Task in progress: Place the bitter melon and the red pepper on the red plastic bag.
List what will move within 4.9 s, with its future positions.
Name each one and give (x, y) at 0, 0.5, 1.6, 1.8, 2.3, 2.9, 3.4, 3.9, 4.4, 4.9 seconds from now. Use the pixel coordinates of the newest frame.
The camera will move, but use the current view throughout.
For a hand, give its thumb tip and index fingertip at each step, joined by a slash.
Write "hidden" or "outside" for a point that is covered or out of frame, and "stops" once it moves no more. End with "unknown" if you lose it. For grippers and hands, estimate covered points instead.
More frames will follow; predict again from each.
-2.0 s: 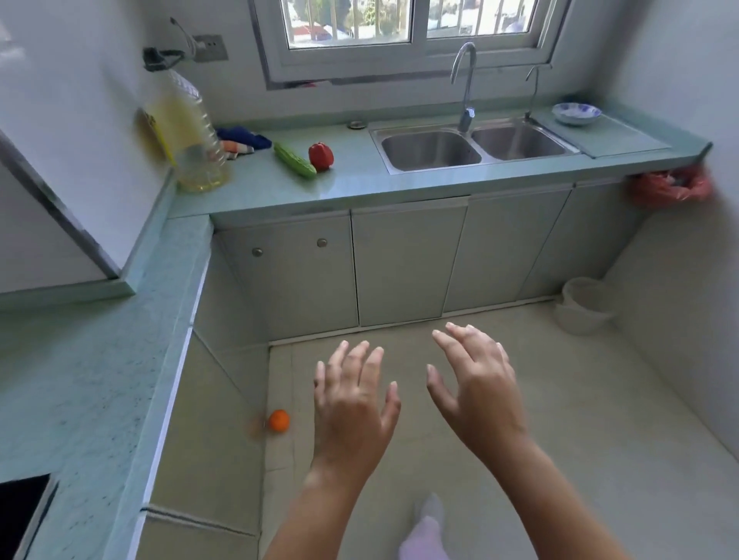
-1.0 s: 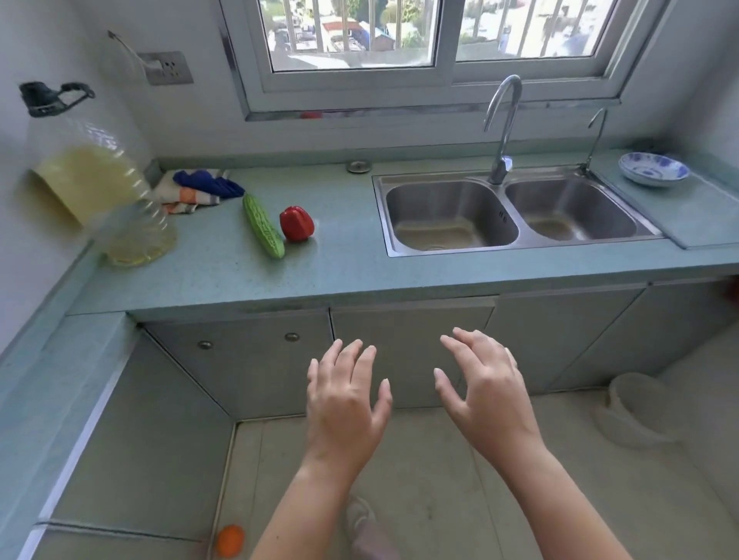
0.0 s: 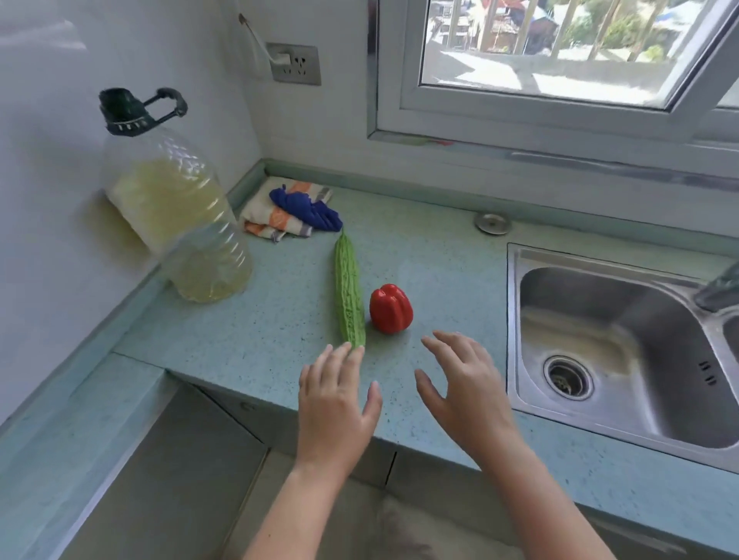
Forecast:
green bitter melon: (349, 291) (349, 291) (349, 296) (348, 297) (327, 308) (242, 461) outside hidden hidden hidden
red bell pepper: (390, 308) (390, 308) (377, 295) (380, 297) (365, 304) (293, 421) outside hidden hidden hidden
left hand: (374, 381)/(360, 353) (365, 321)/(350, 299) (361, 311)/(346, 286) (359, 308)/(343, 284) (342, 323)/(321, 299) (275, 480)/(229, 465) outside unknown
right hand: (419, 368)/(426, 342) (395, 315)/(396, 298) (365, 297)/(374, 267) (367, 297)/(376, 267) (351, 310)/(356, 273) (281, 448)/(265, 390) outside unknown

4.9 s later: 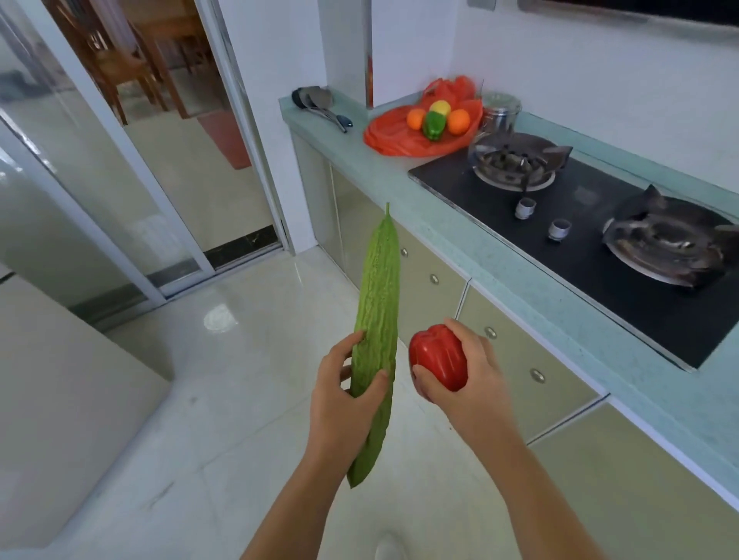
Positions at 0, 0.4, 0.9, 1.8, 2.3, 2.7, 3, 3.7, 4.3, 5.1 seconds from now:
green bitter melon: (375, 344) (351, 292) (311, 210) (327, 149) (364, 121) (377, 120) (389, 120) (408, 128) (412, 135) (414, 129)
red bell pepper: (438, 358) (411, 290) (343, 193) (349, 125) (389, 97) (400, 102) (404, 103) (410, 114) (413, 123) (413, 124)
left hand: (383, 370)/(368, 332) (355, 298)/(341, 265) (302, 197)/(290, 170) (318, 128)/(314, 110) (358, 102)/(358, 85) (369, 100)/(373, 88) (380, 100)/(385, 89) (398, 109)/(405, 99) (402, 118)/(407, 108) (401, 100)/(408, 96)
right hand: (413, 369)/(443, 316) (388, 298)/(411, 258) (326, 199)/(341, 171) (336, 125)/(351, 107) (378, 94)/(396, 80) (389, 95)/(410, 86) (393, 96)/(413, 88) (400, 105)/(420, 101) (403, 113)/(426, 111) (407, 107)/(425, 108)

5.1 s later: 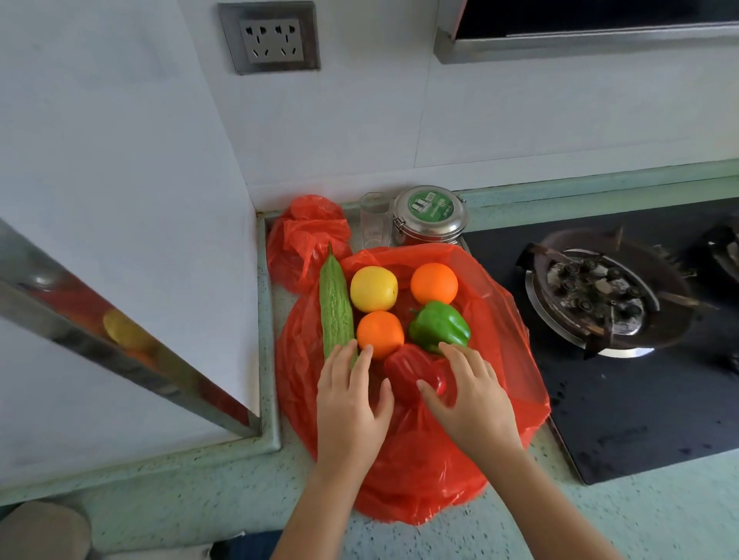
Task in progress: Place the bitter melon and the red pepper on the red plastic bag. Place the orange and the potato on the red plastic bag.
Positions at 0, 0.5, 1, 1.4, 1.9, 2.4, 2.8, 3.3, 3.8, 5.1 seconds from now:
left hand: (384, 376)/(368, 348) (511, 456)/(497, 411) outside outside unknown
right hand: (416, 379)/(438, 343) (563, 464)/(574, 427) outside unknown

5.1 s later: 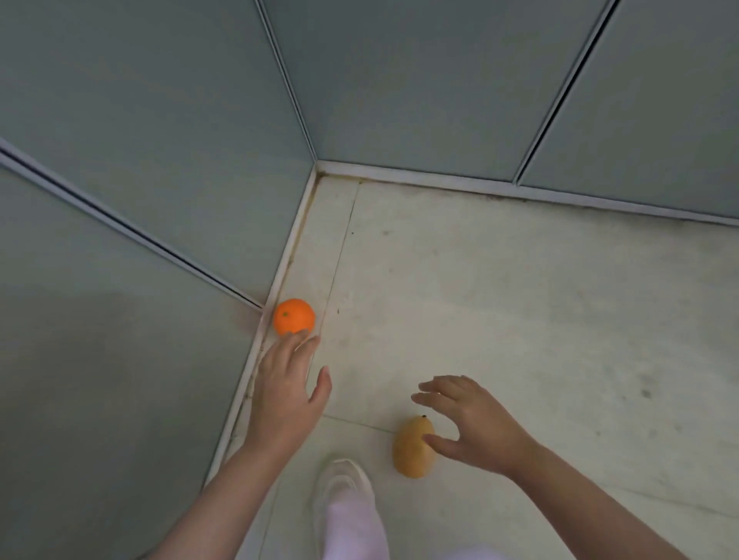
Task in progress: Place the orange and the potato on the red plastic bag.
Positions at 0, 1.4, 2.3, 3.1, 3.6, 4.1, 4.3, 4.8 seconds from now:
orange: (293, 319) (293, 319) (297, 315) (332, 333) (340, 364) (332, 261) (313, 125) hidden
yellow-brown potato: (415, 447) (402, 367) (384, 325) (407, 322) (422, 318) (453, 226) (511, 58) hidden
left hand: (323, 367)/(315, 342) (319, 375)/(310, 353) (312, 318)/(289, 293) (345, 335)/(322, 310) (355, 364)/(328, 339) (358, 270)/(315, 214) (362, 157)/(291, 36) unknown
right hand: (425, 441)/(413, 404) (400, 384)/(390, 345) (376, 335)/(378, 303) (398, 331)/(404, 299) (412, 328)/(421, 289) (434, 239)/(455, 178) (474, 65)/outside unknown

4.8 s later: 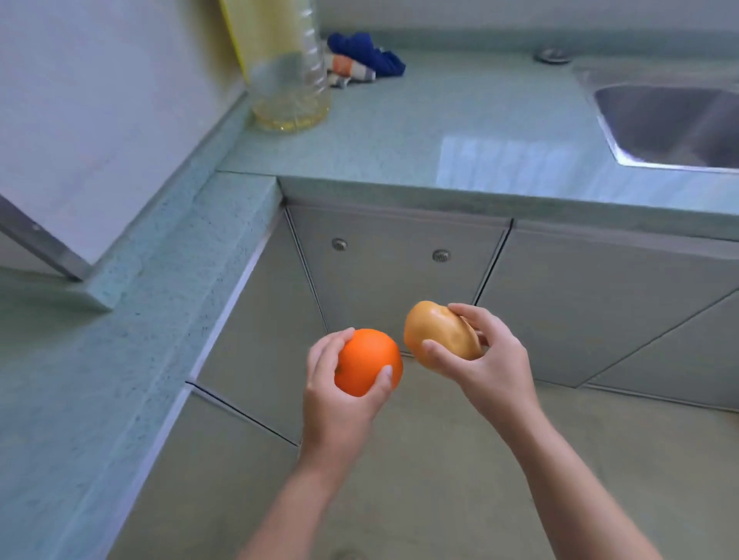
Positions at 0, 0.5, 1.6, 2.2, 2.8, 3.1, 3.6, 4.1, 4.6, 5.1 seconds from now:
orange: (368, 363) (193, 163) outside hidden hidden hidden hidden hidden hidden hidden
yellow-brown potato: (440, 336) (389, 156) outside hidden hidden hidden hidden hidden hidden hidden
left hand: (388, 367)/(357, 330) (267, 198)/(197, 137) outside unknown
right hand: (422, 344)/(442, 305) (357, 178)/(396, 106) outside unknown

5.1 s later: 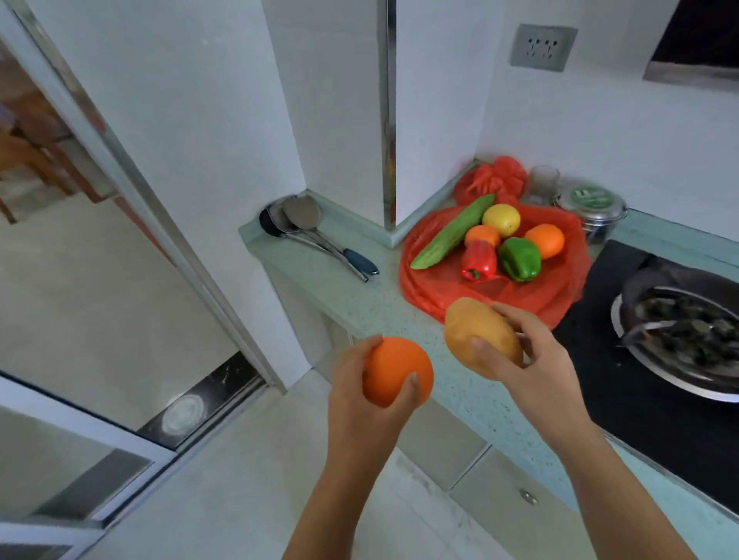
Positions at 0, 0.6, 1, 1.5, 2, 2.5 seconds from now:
orange: (397, 373) (340, 260) (403, 236) (499, 246) (513, 270) (507, 277)
yellow-brown potato: (482, 337) (407, 261) (485, 253) (556, 267) (553, 272) (543, 277)
left hand: (419, 380)/(390, 340) (351, 266)/(343, 237) (413, 243)/(411, 219) (508, 251)/(511, 230) (519, 283)/(529, 261) (511, 293)/(522, 271)
right hand: (470, 341)/(488, 302) (395, 261)/(420, 237) (475, 250)/(504, 236) (543, 261)/(575, 257) (541, 267)/(572, 265) (530, 272)/(563, 270)

